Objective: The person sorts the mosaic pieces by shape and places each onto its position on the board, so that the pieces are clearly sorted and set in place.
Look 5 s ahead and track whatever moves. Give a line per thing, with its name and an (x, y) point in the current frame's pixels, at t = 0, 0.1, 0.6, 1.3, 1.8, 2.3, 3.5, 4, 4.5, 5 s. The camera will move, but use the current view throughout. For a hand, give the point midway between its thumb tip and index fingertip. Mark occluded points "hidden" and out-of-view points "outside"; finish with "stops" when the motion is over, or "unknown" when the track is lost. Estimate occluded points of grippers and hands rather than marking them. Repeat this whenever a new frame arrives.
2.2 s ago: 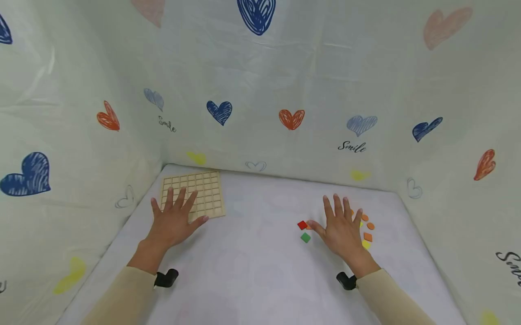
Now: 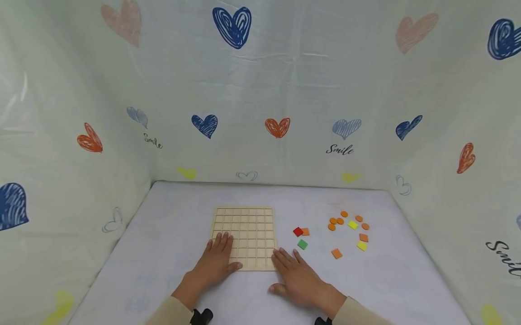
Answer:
wooden grid board: (243, 237) (247, 238) (257, 240) stops
green square tile: (302, 244) (302, 244) (302, 244) (302, 244) (302, 244) (302, 244) (303, 245) (300, 245) (300, 241) (291, 225)
left hand: (233, 252) (237, 252) (236, 249) (221, 242) stops
right hand: (268, 276) (272, 276) (282, 278) (283, 278) (284, 280) (284, 277) (302, 249) (300, 250) (301, 243) (292, 227)

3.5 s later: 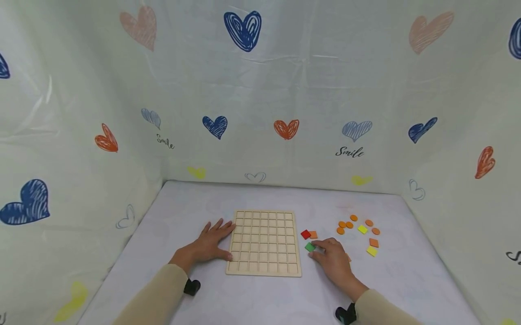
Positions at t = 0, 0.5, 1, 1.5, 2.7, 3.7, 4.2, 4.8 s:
green square tile: (310, 247) (307, 248) (307, 243) (299, 227) (273, 216) (248, 217) (243, 221) (240, 226)
right hand: (309, 252) (308, 252) (309, 246) (300, 230) (272, 218) (246, 218) (242, 223) (238, 228)

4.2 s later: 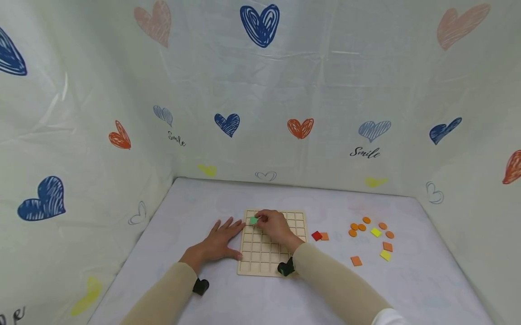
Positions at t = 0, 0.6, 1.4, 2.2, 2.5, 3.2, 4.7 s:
right hand: (252, 222) (248, 227) (248, 230) (250, 226) (263, 223) (320, 229) (314, 231)

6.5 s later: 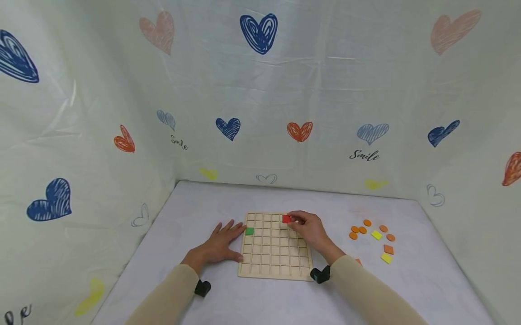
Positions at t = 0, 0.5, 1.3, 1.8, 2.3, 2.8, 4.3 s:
red square tile: (287, 218) (275, 220) (259, 228) stops
right hand: (286, 222) (274, 223) (257, 231) (256, 233) (256, 234) (257, 233) (317, 225)

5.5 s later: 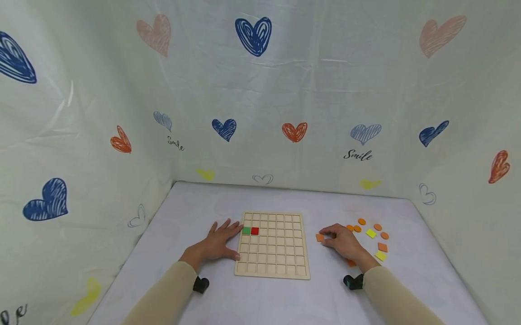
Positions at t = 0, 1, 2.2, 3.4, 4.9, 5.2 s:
orange square tile: (320, 237) (320, 224) (298, 218) (278, 222) (263, 231) (263, 231)
right hand: (320, 240) (320, 226) (298, 221) (277, 224) (261, 234) (261, 233)

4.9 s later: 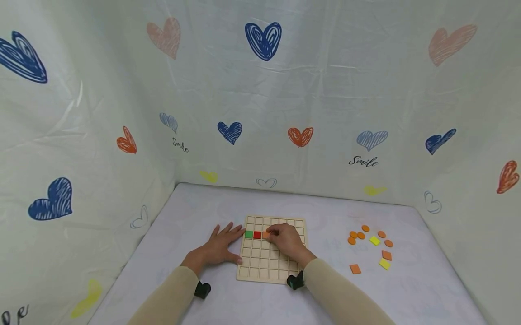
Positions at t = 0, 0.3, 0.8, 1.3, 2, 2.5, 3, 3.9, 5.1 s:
orange square tile: (355, 269) (355, 269) (355, 269) (355, 269) (355, 269) (355, 269) (355, 269) (347, 262) (321, 224)
right hand: (264, 238) (264, 238) (268, 234) (277, 233) (319, 237) (347, 252) (357, 268) (346, 265) (322, 226)

